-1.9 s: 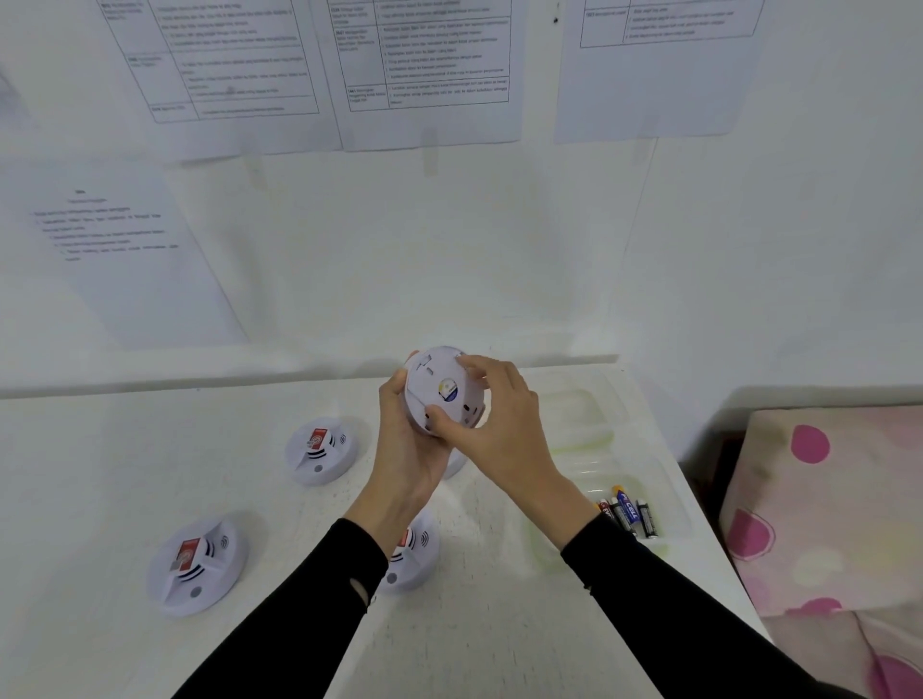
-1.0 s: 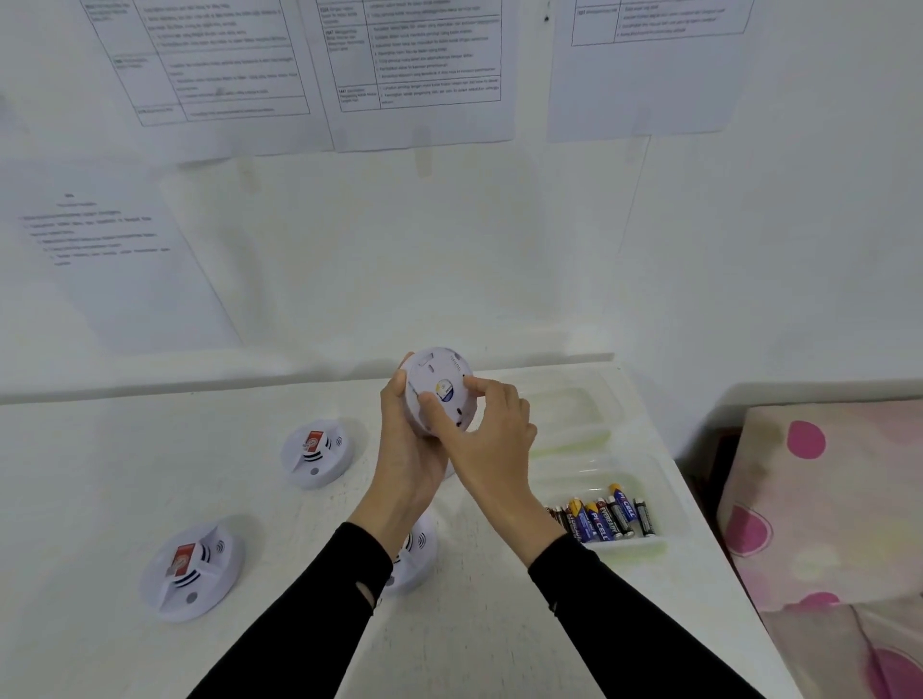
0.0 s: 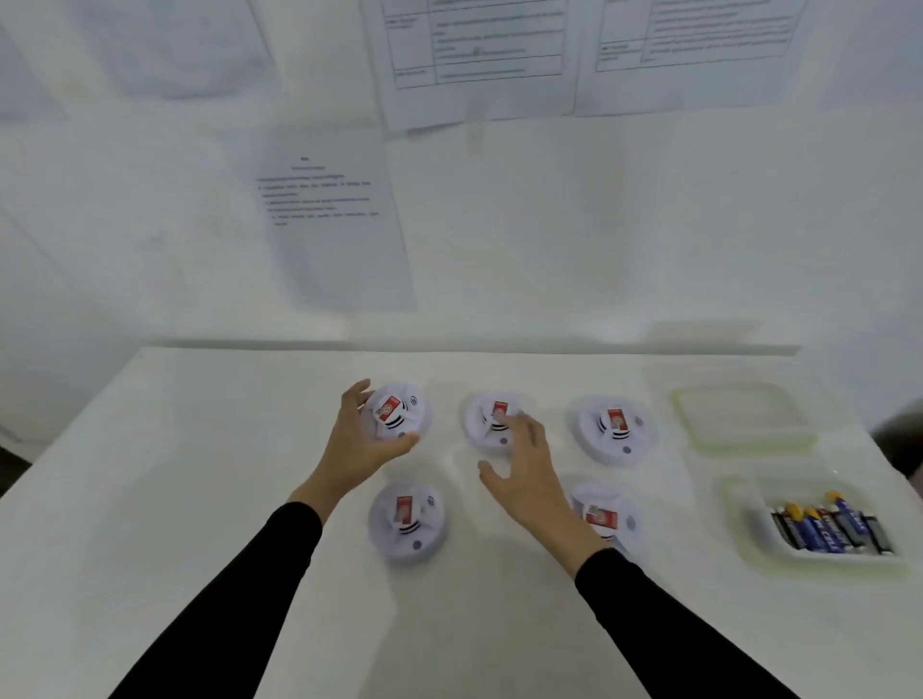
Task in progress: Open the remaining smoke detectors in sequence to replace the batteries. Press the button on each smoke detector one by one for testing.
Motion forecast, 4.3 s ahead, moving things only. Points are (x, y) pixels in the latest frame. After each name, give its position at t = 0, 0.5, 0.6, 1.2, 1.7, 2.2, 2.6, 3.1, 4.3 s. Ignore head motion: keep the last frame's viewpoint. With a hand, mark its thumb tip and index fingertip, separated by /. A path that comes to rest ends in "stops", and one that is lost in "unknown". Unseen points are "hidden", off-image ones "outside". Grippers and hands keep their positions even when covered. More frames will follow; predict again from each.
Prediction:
left hand: (417, 439)/(375, 385) (399, 436)/(366, 385) (402, 434)/(370, 383) (395, 432)/(364, 385) (420, 552)/(410, 474) (422, 552)/(412, 474) (551, 534)/(552, 486) (608, 563)/(572, 492) (609, 562)/(560, 483)
right hand: (480, 465)/(498, 421) (474, 451)/(525, 410) (470, 451)/(524, 408) (469, 441)/(521, 398) (559, 520)/(599, 481) (554, 537)/(620, 490) (603, 535)/(626, 485) (603, 540)/(614, 482) (602, 539)/(613, 480)

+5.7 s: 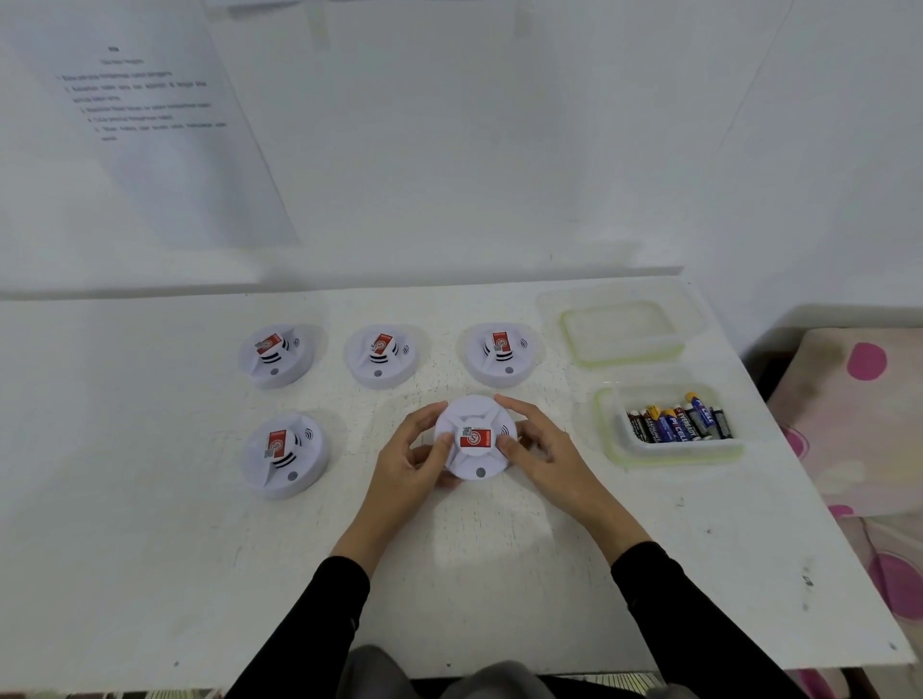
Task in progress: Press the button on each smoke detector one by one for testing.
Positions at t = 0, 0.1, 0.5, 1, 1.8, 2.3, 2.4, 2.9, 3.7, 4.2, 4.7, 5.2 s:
left hand: (451, 434)/(449, 405) (450, 435)/(448, 407) (450, 435)/(449, 405) (451, 435)/(448, 405) (453, 438)/(447, 406) (455, 442)/(459, 416) (449, 440)/(449, 412) (484, 344)/(481, 354) (472, 345)/(466, 321) stops
right hand: (496, 436)/(492, 399) (495, 435)/(491, 399) (495, 435)/(492, 398) (496, 436)/(493, 399) (500, 438)/(498, 402) (500, 437)/(497, 404) (498, 436)/(494, 406) (502, 360)/(524, 336) (501, 356)/(522, 323) (502, 357)/(521, 324) (515, 344)/(519, 323) (516, 343)/(519, 324)

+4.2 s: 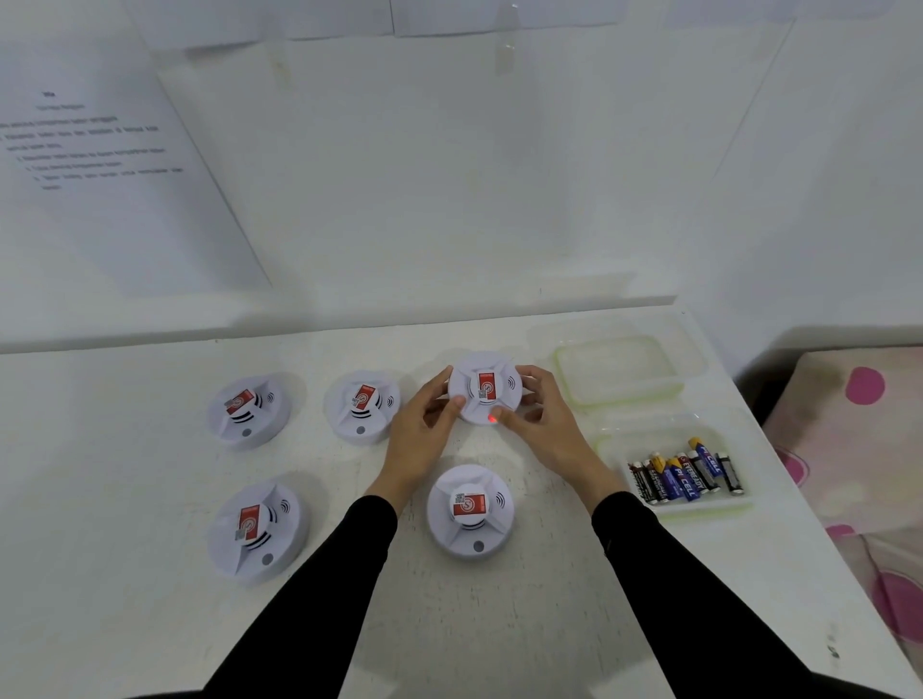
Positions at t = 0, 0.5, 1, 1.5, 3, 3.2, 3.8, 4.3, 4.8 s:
white round smoke detector: (485, 388) (485, 388) (485, 388) (485, 389) (486, 395) (486, 398) (502, 395) stops
left hand: (461, 398)/(453, 368) (462, 398)/(451, 369) (462, 398)/(452, 369) (462, 397)/(452, 368) (460, 402)/(451, 380) (460, 402)/(451, 380) (355, 367)/(364, 354) (337, 412)/(337, 389) (330, 416)/(330, 377)
right hand: (494, 409)/(513, 371) (507, 395)/(511, 371) (509, 394)/(511, 372) (509, 394)/(511, 372) (512, 398)/(513, 379) (512, 398)/(514, 378) (452, 387)/(442, 362) (357, 431)/(389, 392) (357, 432)/(383, 388)

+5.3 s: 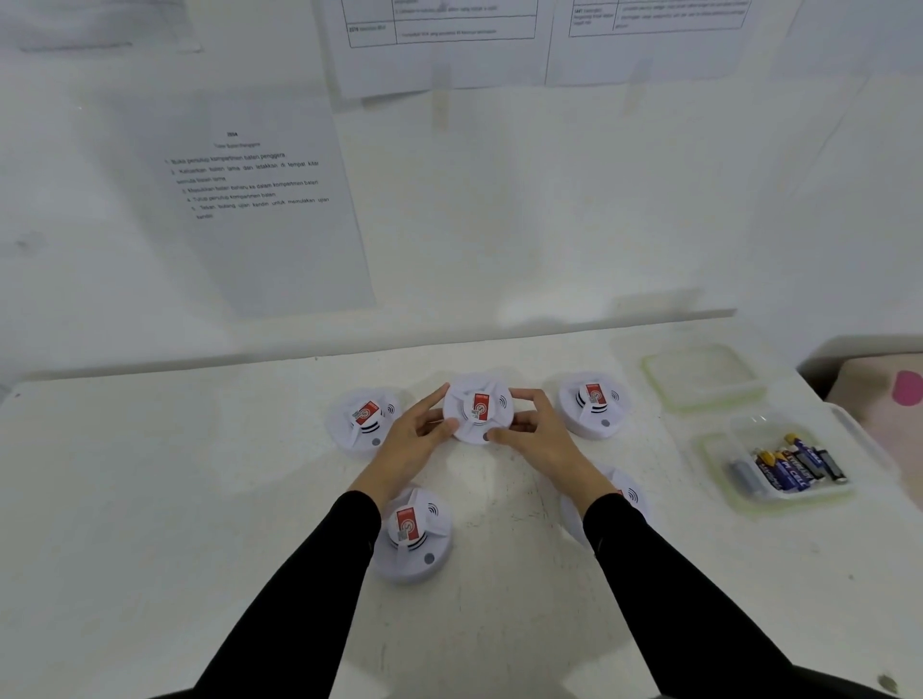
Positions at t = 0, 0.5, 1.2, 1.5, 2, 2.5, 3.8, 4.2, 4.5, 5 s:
left hand: (459, 420)/(450, 386) (458, 421)/(448, 386) (457, 424)/(448, 389) (458, 423)/(448, 389) (458, 423)/(448, 390) (457, 423)/(447, 391) (442, 399)/(438, 384) (326, 423)/(313, 416) (349, 422)/(342, 415) (344, 437)/(333, 412)
right hand: (486, 435)/(504, 395) (486, 434)/(504, 395) (509, 409)/(507, 402) (509, 408)/(507, 402) (508, 408)/(506, 400) (509, 409)/(506, 400) (521, 399)/(520, 398) (403, 422)/(400, 401) (380, 433)/(394, 417) (379, 450)/(394, 403)

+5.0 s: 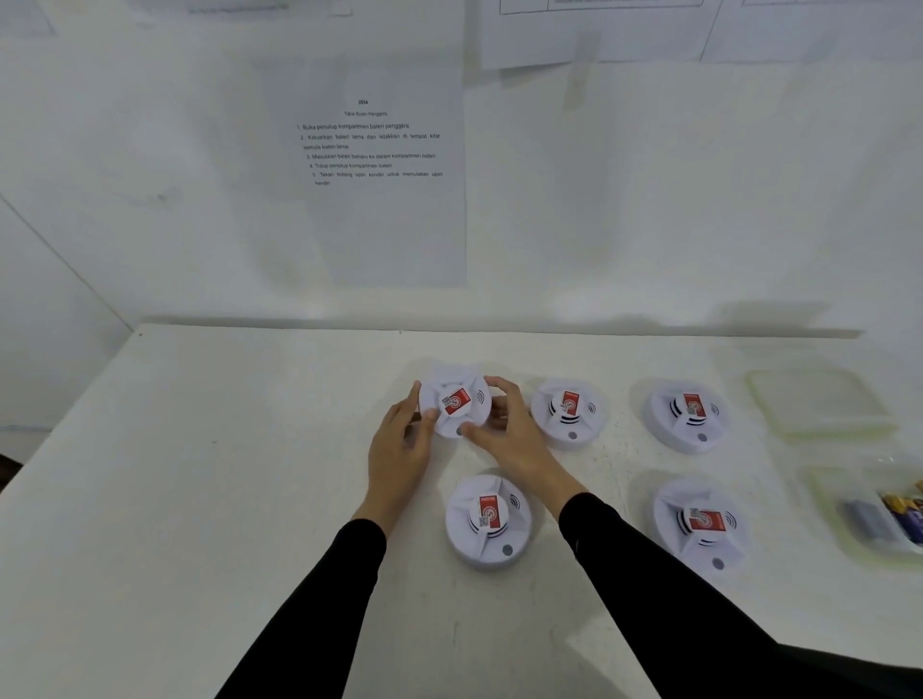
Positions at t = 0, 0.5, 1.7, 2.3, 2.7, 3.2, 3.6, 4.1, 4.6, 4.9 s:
left hand: (429, 413)/(418, 387) (429, 414)/(418, 384) (429, 412)/(420, 384) (430, 411)/(420, 385) (430, 413)/(419, 384) (430, 411)/(420, 384) (423, 411)/(414, 388) (413, 415)/(411, 390) (421, 491)/(420, 465) (463, 526)/(459, 502)
right hand: (463, 431)/(481, 386) (462, 429)/(482, 384) (484, 407)/(484, 385) (484, 406)/(483, 386) (485, 407)/(484, 386) (484, 408)/(484, 388) (480, 415)/(481, 391) (491, 397)/(480, 393) (519, 477)/(511, 453) (517, 524)/(521, 482)

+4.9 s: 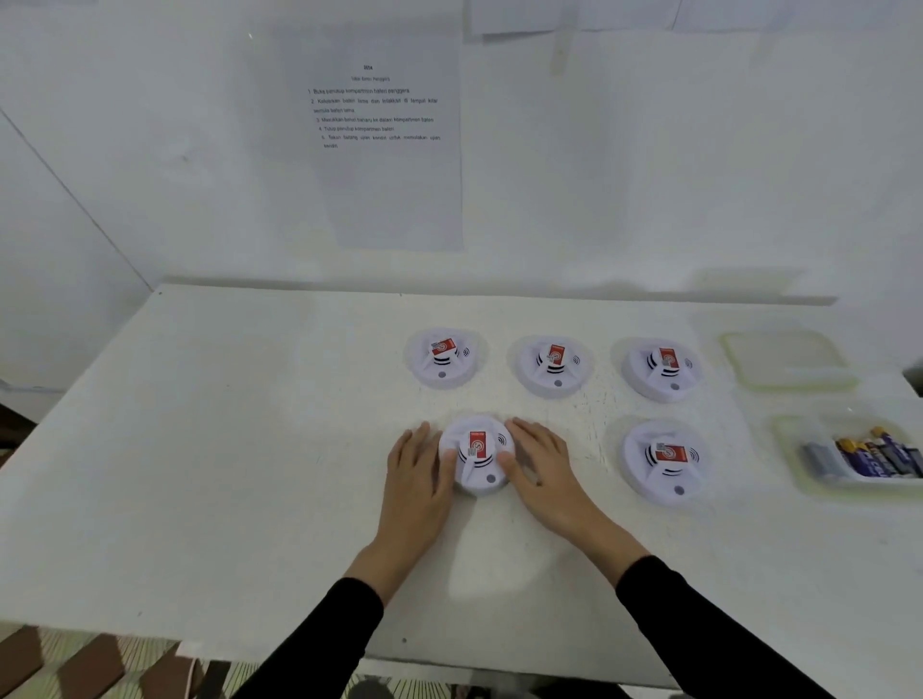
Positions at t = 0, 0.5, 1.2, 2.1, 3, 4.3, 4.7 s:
white round smoke detector: (477, 453) (500, 452) stops
left hand: (451, 450)/(449, 438) (468, 451)/(464, 418) (467, 457)/(463, 425) stops
right hand: (500, 451)/(505, 419) (504, 481)/(528, 431) (502, 483)/(529, 432) (534, 465)/(529, 437) stops

